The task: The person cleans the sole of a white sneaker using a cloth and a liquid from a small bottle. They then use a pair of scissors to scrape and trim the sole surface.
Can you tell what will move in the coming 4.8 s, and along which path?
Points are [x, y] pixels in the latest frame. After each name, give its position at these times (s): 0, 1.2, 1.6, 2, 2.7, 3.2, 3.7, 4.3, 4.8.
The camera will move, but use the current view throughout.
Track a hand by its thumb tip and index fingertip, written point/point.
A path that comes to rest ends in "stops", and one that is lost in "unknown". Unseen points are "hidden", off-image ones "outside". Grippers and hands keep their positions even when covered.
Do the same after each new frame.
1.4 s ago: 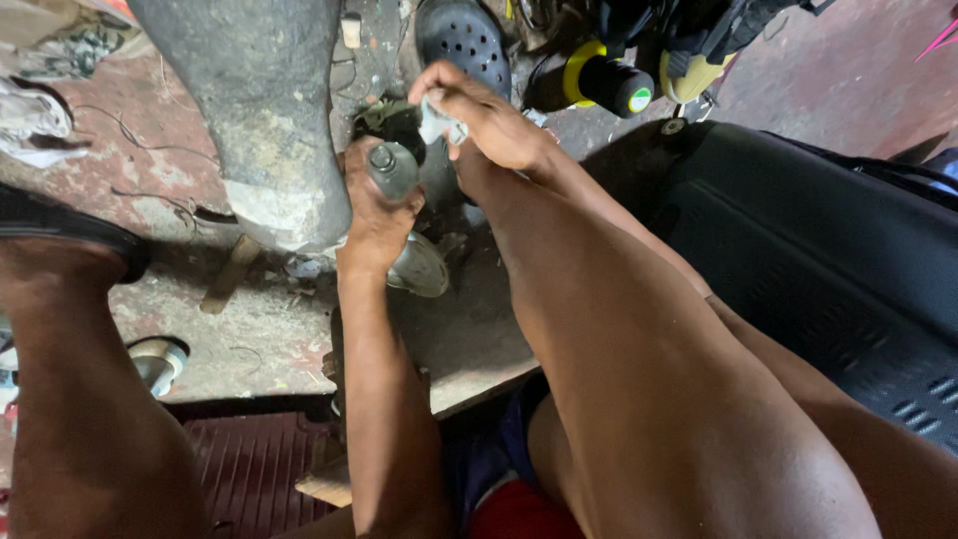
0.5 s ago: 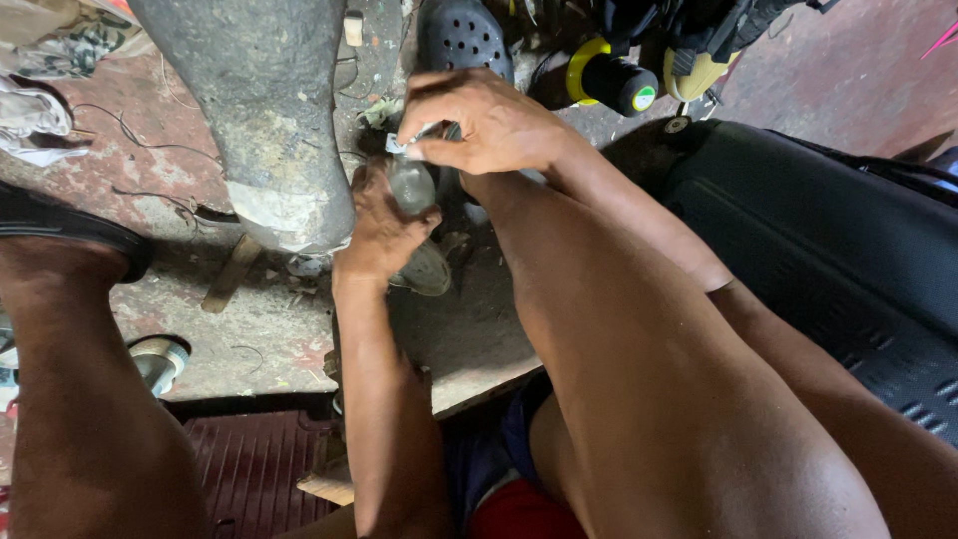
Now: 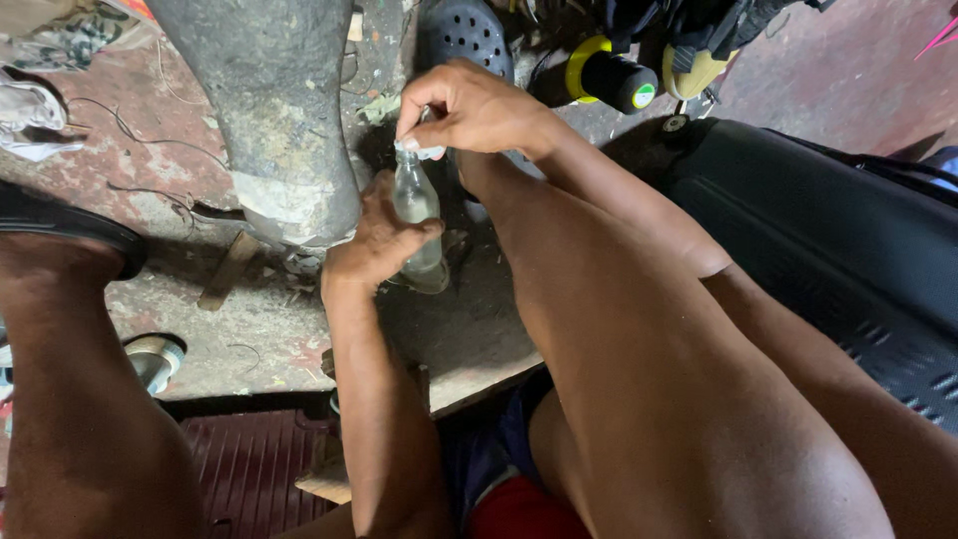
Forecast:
small clear glass bottle: [415, 195] [401, 200] [389, 199] [186, 144] [77, 98] stops
small white cleaning cloth: [422, 145] [399, 154] [383, 150] [397, 114] [484, 101] [543, 116] [654, 168] hidden hidden
white sneaker sole: [419, 269] [419, 269] [419, 269] [419, 269] [419, 269] [419, 269] [236, 420] outside hidden
left hand: [433, 229]/[401, 188] [424, 222]/[381, 195] [411, 216]/[375, 219] [223, 158]/[173, 137] [158, 209]/[87, 209] [200, 229]/[128, 251] [339, 229]/[317, 220] [190, 438]/[179, 398] unknown
right hand: [408, 145]/[406, 137] [386, 154]/[382, 146] [368, 148]/[366, 142] [386, 98]/[375, 99] [488, 85]/[478, 80] [560, 99]/[553, 101] [671, 157]/[673, 131] unknown

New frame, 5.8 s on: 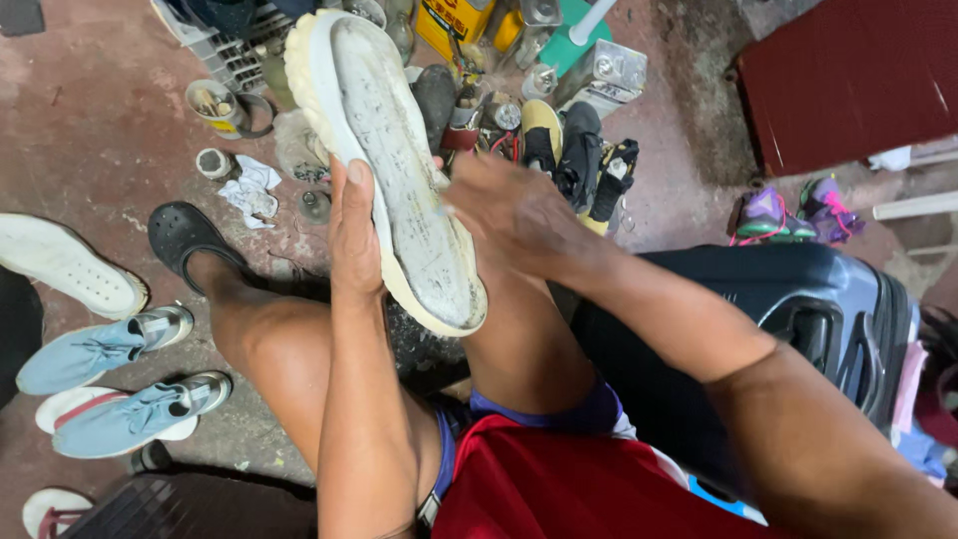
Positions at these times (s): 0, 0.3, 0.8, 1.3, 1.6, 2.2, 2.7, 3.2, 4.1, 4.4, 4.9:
small white cleaning cloth: [443, 183] [461, 257] [405, 122] [427, 181] [439, 163] [434, 214] [460, 237] [460, 250] [449, 305] [447, 301] [461, 293]
white sneaker sole: [389, 172] [381, 185] [401, 206] [377, 181] [343, 174] [298, 180] [317, 167] [335, 294] [373, 350] [373, 322] [372, 141]
left hand: [354, 169]/[361, 113] [353, 177]/[349, 115] [368, 195]/[377, 135] [349, 184]/[336, 117] [364, 209]/[350, 129] [352, 220]/[291, 126] [394, 225]/[340, 145] [444, 317]/[378, 186] [466, 318]/[384, 214] [465, 336]/[385, 206] [307, 216]/[384, 133]
right hand: [451, 215]/[453, 203] [461, 250]/[459, 238] [406, 120]/[408, 104] [439, 227]/[435, 212] [454, 223]/[448, 211] [440, 220]/[440, 209] [463, 238]/[467, 234] [464, 252]/[470, 244] [442, 315]/[434, 302] [439, 315]/[428, 304] [460, 302]/[448, 291]

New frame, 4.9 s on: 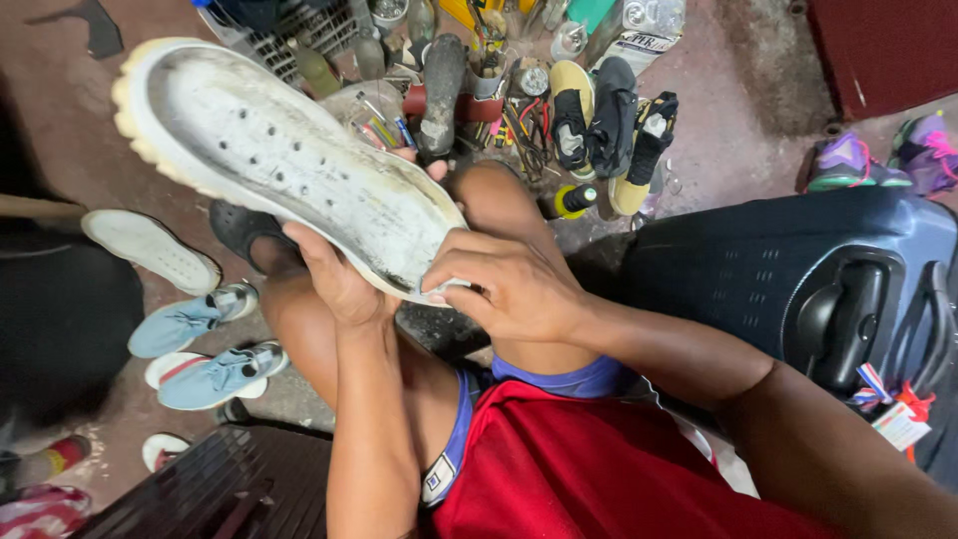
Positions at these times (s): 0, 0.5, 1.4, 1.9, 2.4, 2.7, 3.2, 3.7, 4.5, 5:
small white cleaning cloth: [446, 289] [385, 222] [359, 193] [397, 171] [435, 150] [457, 138] [514, 98] [574, 104] hidden hidden
white sneaker sole: [292, 168] [392, 199] [436, 249] [437, 247] [425, 227] [397, 226] [435, 295] [433, 282] [455, 284] [455, 284]
left hand: [278, 230]/[360, 136] [328, 192]/[389, 144] [338, 196]/[384, 157] [345, 200]/[394, 160] [334, 191]/[385, 154] [330, 192]/[376, 171] [425, 229]/[410, 237] [427, 242]/[406, 242] [502, 209]/[501, 209] [503, 215]/[494, 210]
right hand: [447, 298]/[432, 288] [399, 230]/[396, 221] [373, 198]/[364, 186] [397, 155]/[395, 145] [417, 189]/[419, 180] [463, 147]/[457, 137] [509, 90]/[512, 83] [576, 95]/[580, 95] [511, 188]/[515, 188] [511, 186]/[506, 179]

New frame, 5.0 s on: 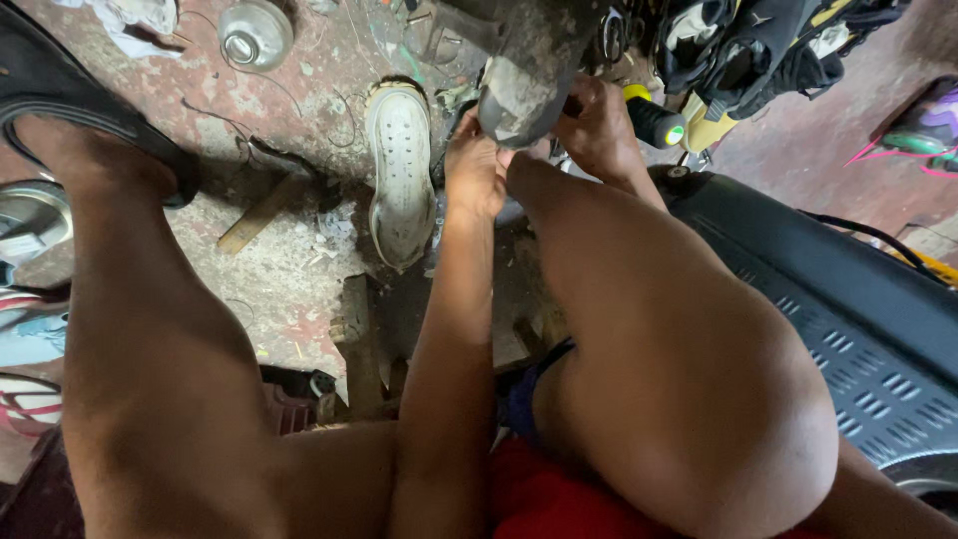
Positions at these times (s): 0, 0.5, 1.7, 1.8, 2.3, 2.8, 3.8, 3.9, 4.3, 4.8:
small clear glass bottle: [253, 34] [253, 34] [308, 73] [347, 91] [458, 183] [501, 162] [489, 166] [488, 168] [481, 168] [321, 71]
small white cleaning cloth: hidden hidden [526, 132] [529, 121] [517, 117] [524, 119] [506, 129] [506, 129] [501, 129] [505, 106]
left hand: [506, 121]/[495, 101] [515, 135]/[504, 102] [338, 89]/[261, 49] [371, 112]/[310, 64] [475, 185]/[441, 173] [489, 207]/[474, 150] [486, 207]/[452, 159] [486, 206]/[449, 161] [477, 203]/[453, 164] [340, 100]/[290, 38]
right hand: [538, 112]/[535, 91] [541, 120]/[531, 92] [524, 107]/[520, 111] [526, 100]/[523, 100] [521, 113]/[514, 104] [524, 117]/[520, 111] [505, 108]/[501, 117] [505, 108]/[499, 115] [503, 116]/[493, 115] [522, 86]/[509, 87]

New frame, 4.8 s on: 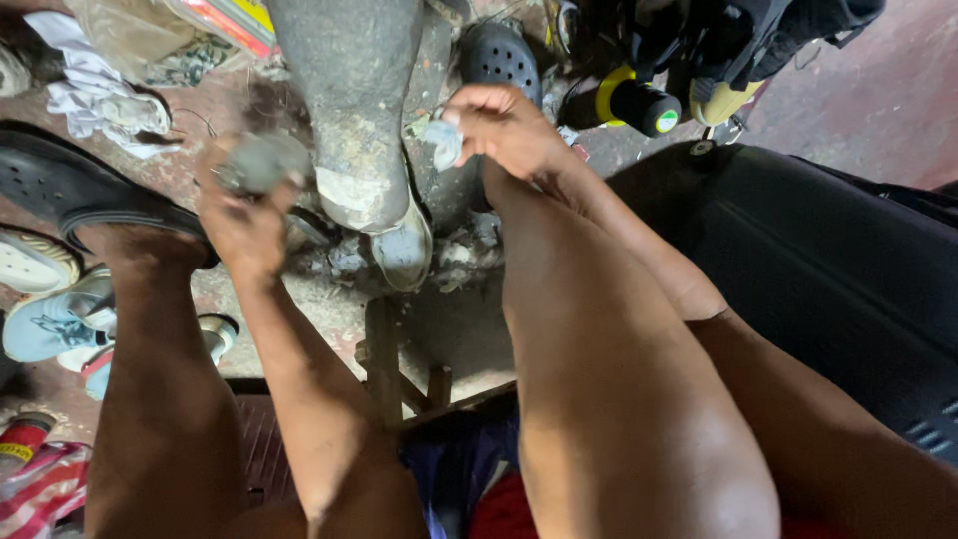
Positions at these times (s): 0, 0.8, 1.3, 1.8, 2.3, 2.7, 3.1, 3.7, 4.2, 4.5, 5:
small clear glass bottle: [260, 162] [135, 149] stops
small white cleaning cloth: [440, 139] [497, 110] [522, 245] outside outside hidden outside outside outside outside outside
white sneaker sole: [401, 240] [401, 240] [307, 309] outside hidden hidden hidden hidden hidden hidden hidden
left hand: [292, 177]/[235, 140] [285, 211]/[288, 209] [390, 211]/[368, 202] [242, 364]/[225, 310] unknown
right hand: [450, 117]/[440, 120] [516, 86]/[504, 90] [554, 193]/[531, 189] outside unknown

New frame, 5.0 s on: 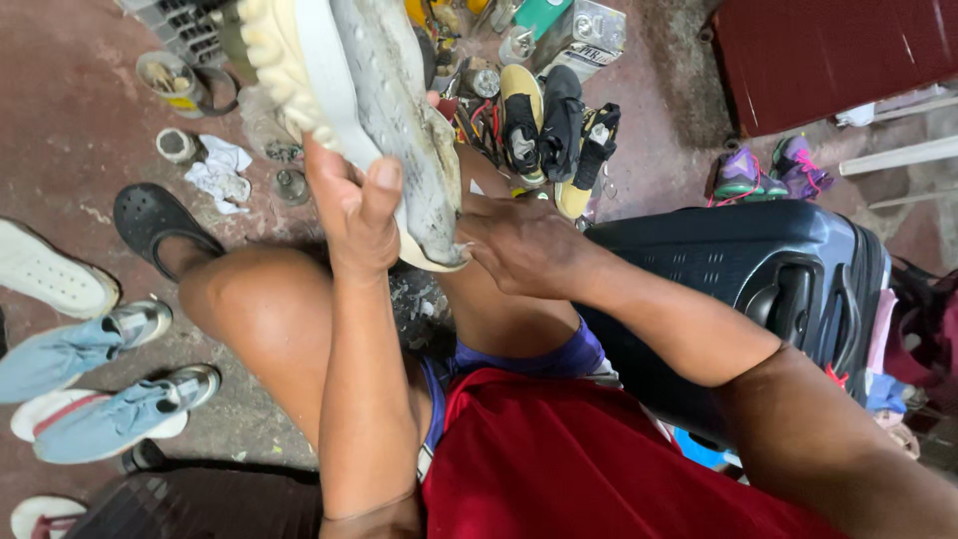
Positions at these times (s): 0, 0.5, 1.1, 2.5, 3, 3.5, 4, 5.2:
small white cleaning cloth: [461, 252] [455, 261] hidden [386, 132] [398, 200] [408, 260] hidden hidden
white sneaker sole: [374, 112] [358, 129] [384, 131] [404, 153] [402, 151] [401, 155] [397, 159] [383, 147]
left hand: [386, 167]/[363, 83] [366, 173]/[358, 82] [332, 155]/[394, 84] [329, 124]/[382, 106] [315, 109]/[430, 95] [313, 120]/[420, 95] [297, 134]/[403, 97] [296, 143]/[381, 87]
right hand: [469, 250]/[451, 232] [459, 260]/[455, 248] [473, 278]/[471, 272] [396, 150]/[397, 130] [428, 277]/[424, 268] [415, 265]/[410, 255] [448, 282]/[446, 274] [454, 236]/[452, 222]

